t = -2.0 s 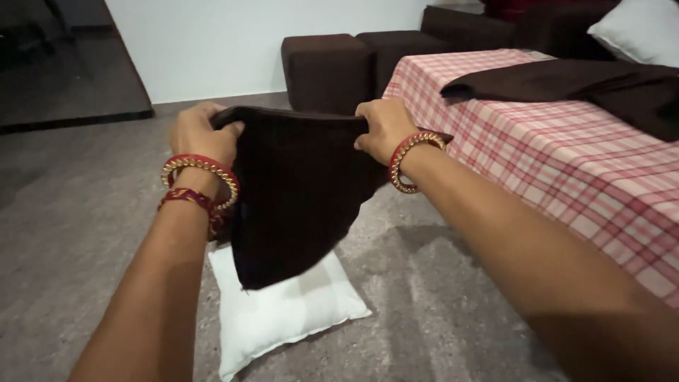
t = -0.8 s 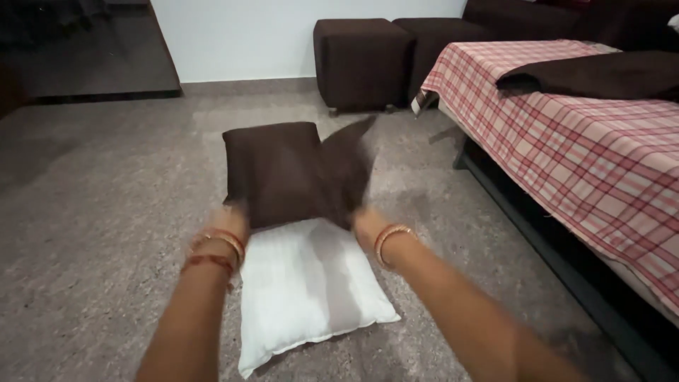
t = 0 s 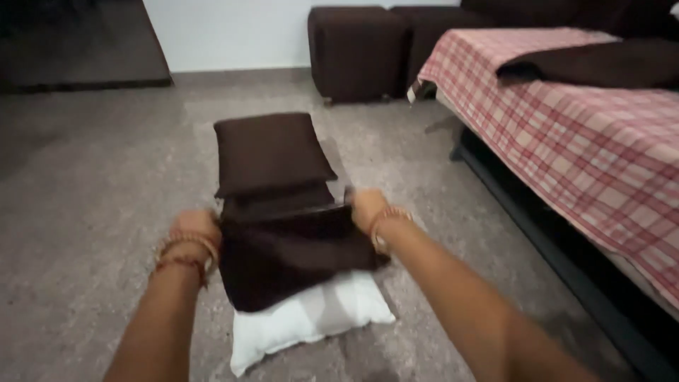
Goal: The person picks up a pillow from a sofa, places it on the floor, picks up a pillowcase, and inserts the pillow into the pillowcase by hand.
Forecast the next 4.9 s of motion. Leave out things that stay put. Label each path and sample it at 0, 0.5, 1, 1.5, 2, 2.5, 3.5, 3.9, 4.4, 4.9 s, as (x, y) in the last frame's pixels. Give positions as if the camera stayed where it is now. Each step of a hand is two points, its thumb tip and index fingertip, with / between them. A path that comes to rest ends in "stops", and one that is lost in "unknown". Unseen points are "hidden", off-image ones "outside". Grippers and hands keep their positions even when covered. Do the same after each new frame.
dark brown pillowcase: (297, 253) (277, 176) (292, 226) (287, 201) (281, 205) (277, 187) (279, 199) (278, 207) (277, 206) (262, 192)
left hand: (211, 227)/(213, 223) (236, 137)/(221, 136) (244, 123)/(249, 103) (241, 134)/(221, 121) (198, 161)/(187, 166) (181, 140)/(166, 133) (176, 164)/(168, 166) (171, 169)/(163, 163) (159, 182)/(168, 167) (147, 184)/(143, 151)
right hand: (358, 209)/(349, 206) (324, 118)/(316, 110) (271, 174)/(271, 134) (343, 169)/(345, 163) (352, 171)/(353, 165) (364, 130)/(365, 123) (359, 135)/(362, 142) (362, 159)/(363, 145) (373, 145)/(359, 136) (362, 141)/(345, 138)

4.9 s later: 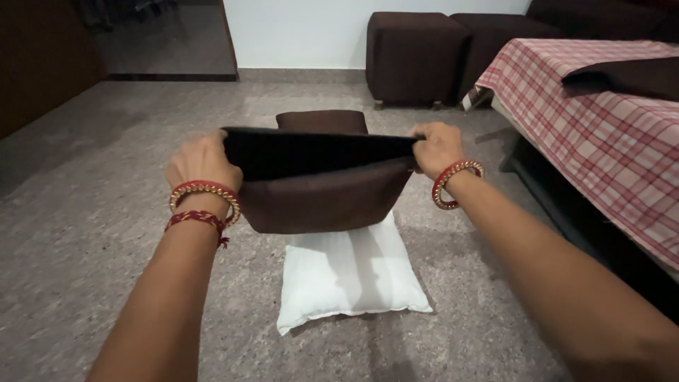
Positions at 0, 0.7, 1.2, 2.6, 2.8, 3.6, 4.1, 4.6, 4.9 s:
dark brown pillowcase: (321, 186) (264, 194) (199, 222) (215, 297) (212, 305) (217, 315) (207, 318) (211, 315) (216, 311)
white pillow: (348, 267) (348, 267) (348, 267) (348, 267) (348, 267) (375, 277) (374, 275) (384, 262) (398, 274)
left hand: (223, 166)/(223, 136) (139, 170)/(144, 149) (66, 208)/(68, 188) outside/(161, 379) outside outside outside/(253, 366) outside/(260, 364) (263, 381)/(269, 353)
right hand: (425, 146)/(407, 142) (371, 145)/(357, 142) (304, 162)/(290, 163) (302, 278)/(298, 269) (309, 288)/(303, 271) (328, 330)/(325, 283) (339, 334)/(334, 292) (383, 324)/(366, 303) (359, 353)/(330, 302)

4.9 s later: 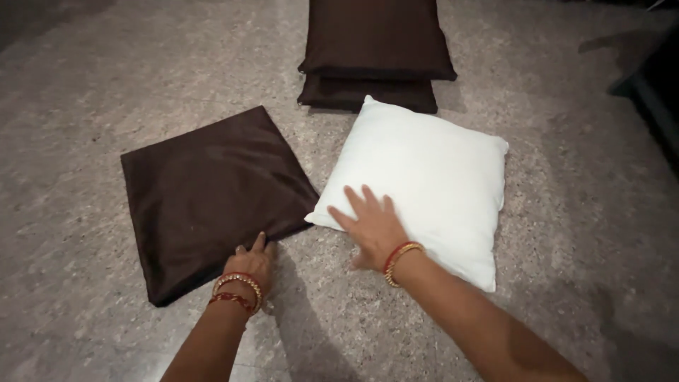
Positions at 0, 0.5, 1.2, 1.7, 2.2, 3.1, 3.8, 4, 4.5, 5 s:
dark brown pillowcase: (215, 199) (223, 202) (240, 181) (218, 189) (218, 184) (240, 178) (243, 178) (244, 179) (247, 185) (242, 186)
white pillow: (416, 189) (425, 196) (407, 192) (405, 212) (391, 210) (402, 209) (392, 214) stops
left hand: (264, 266)/(271, 242) (285, 251)/(289, 224) (306, 228)/(314, 208) (299, 220)/(302, 201) (287, 202)/(292, 174) (276, 263)/(276, 252) (285, 250)/(284, 236) (294, 250)/(293, 229) (303, 254)/(303, 226) (307, 257)/(307, 225)
right hand: (359, 255)/(334, 204) (379, 241)/(380, 239) (334, 249)/(345, 213) (351, 221)/(345, 206) (358, 253)/(343, 239) (329, 256)/(324, 217) (316, 257)/(314, 247) (311, 250)/(308, 239) (315, 239)/(319, 230) (319, 228)/(313, 228)

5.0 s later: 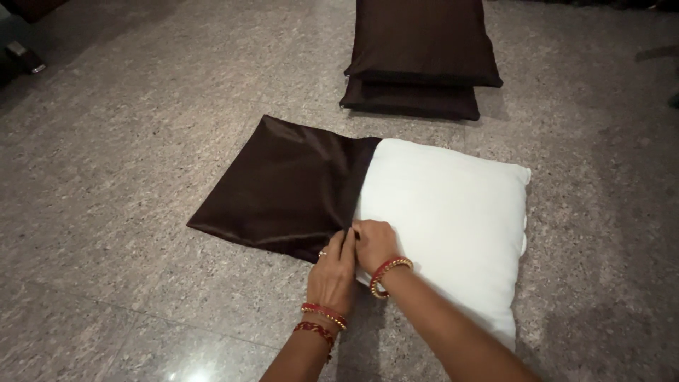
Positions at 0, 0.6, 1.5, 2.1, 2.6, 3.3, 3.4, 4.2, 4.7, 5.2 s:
dark brown pillowcase: (286, 186) (287, 186) (289, 194) (275, 211) (296, 199) (302, 197) (304, 197) (316, 179) (314, 180) (307, 179)
white pillow: (443, 228) (444, 226) (440, 239) (443, 246) (437, 251) (446, 239) (450, 239) (454, 231) (449, 235) (449, 229)
left hand: (343, 261)/(346, 229) (348, 257)/(351, 239) (359, 231)/(364, 202) (368, 189)/(366, 176) (393, 198)/(401, 174) (355, 254)/(352, 229) (357, 261)/(354, 234) (339, 255)/(320, 253) (332, 251)/(324, 245) (356, 250)/(349, 242)
right hand: (357, 234)/(351, 233) (366, 247)/(360, 206) (380, 196)/(403, 157) (382, 231)/(390, 184) (386, 231)/(384, 201) (375, 240)/(373, 214) (374, 264)/(372, 229) (376, 254)/(380, 232) (365, 236)/(374, 226) (363, 215)/(372, 209)

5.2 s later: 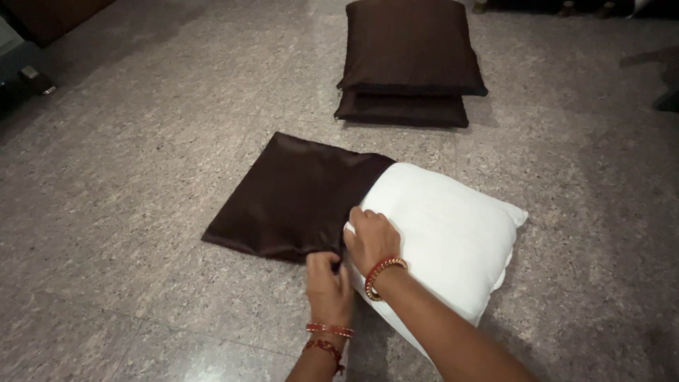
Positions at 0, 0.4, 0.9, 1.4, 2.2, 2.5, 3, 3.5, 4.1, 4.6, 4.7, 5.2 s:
dark brown pillowcase: (295, 197) (294, 205) (297, 203) (305, 205) (286, 205) (289, 203) (284, 189) (274, 196) (287, 190) (296, 187) (297, 185) (304, 168)
white pillow: (430, 246) (432, 253) (431, 258) (432, 255) (415, 255) (421, 242) (438, 201) (437, 213) (434, 212) (438, 211) (447, 210) (460, 181)
left hand: (341, 266)/(334, 259) (342, 278)/(327, 263) (350, 245)/(342, 235) (369, 242)/(360, 232) (357, 228)/(357, 206) (351, 213)/(354, 197) (333, 141)/(329, 121) (333, 134)/(331, 133) (357, 153)/(358, 147) (367, 160)/(368, 151) (370, 156)/(371, 146) (368, 156)/(369, 143)
right hand: (348, 232)/(356, 226) (349, 252)/(350, 246) (361, 249)/(375, 203) (377, 249)/(378, 216) (400, 194)/(424, 180) (406, 175)/(413, 161) (388, 170)/(392, 141) (369, 198)/(368, 146) (383, 191)/(365, 168) (386, 171)/(375, 135) (392, 164)/(379, 133) (394, 170)/(372, 131)

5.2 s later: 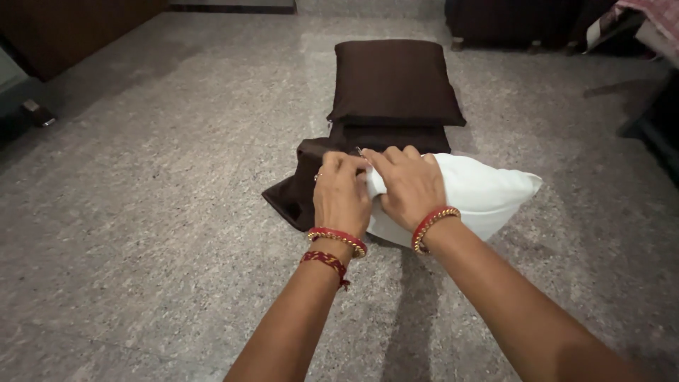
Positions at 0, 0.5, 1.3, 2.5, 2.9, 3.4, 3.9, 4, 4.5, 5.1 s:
dark brown pillowcase: (299, 189) (295, 191) (330, 210) (337, 231) (332, 236) (319, 232) (313, 232) (312, 236) (331, 199) (334, 192)
white pillow: (451, 196) (438, 202) (421, 259) (430, 271) (431, 274) (438, 270) (431, 275) (429, 277) (422, 288) (393, 279)
left hand: (362, 176)/(362, 163) (349, 186)/(346, 166) (346, 261)/(332, 250) (314, 238)/(297, 232) (289, 248)/(296, 235) (282, 261)/(264, 246) (335, 267)/(284, 272) (334, 273)/(293, 295) (330, 240)/(308, 230) (301, 225)/(284, 226)
right hand: (387, 188)/(364, 152) (370, 218)/(363, 169) (362, 280)/(355, 235) (370, 267)/(352, 228) (366, 275)/(351, 235) (373, 269)/(359, 228) (375, 238)/(380, 205) (378, 230)/(386, 198) (402, 212)/(420, 199) (408, 198)/(430, 172)

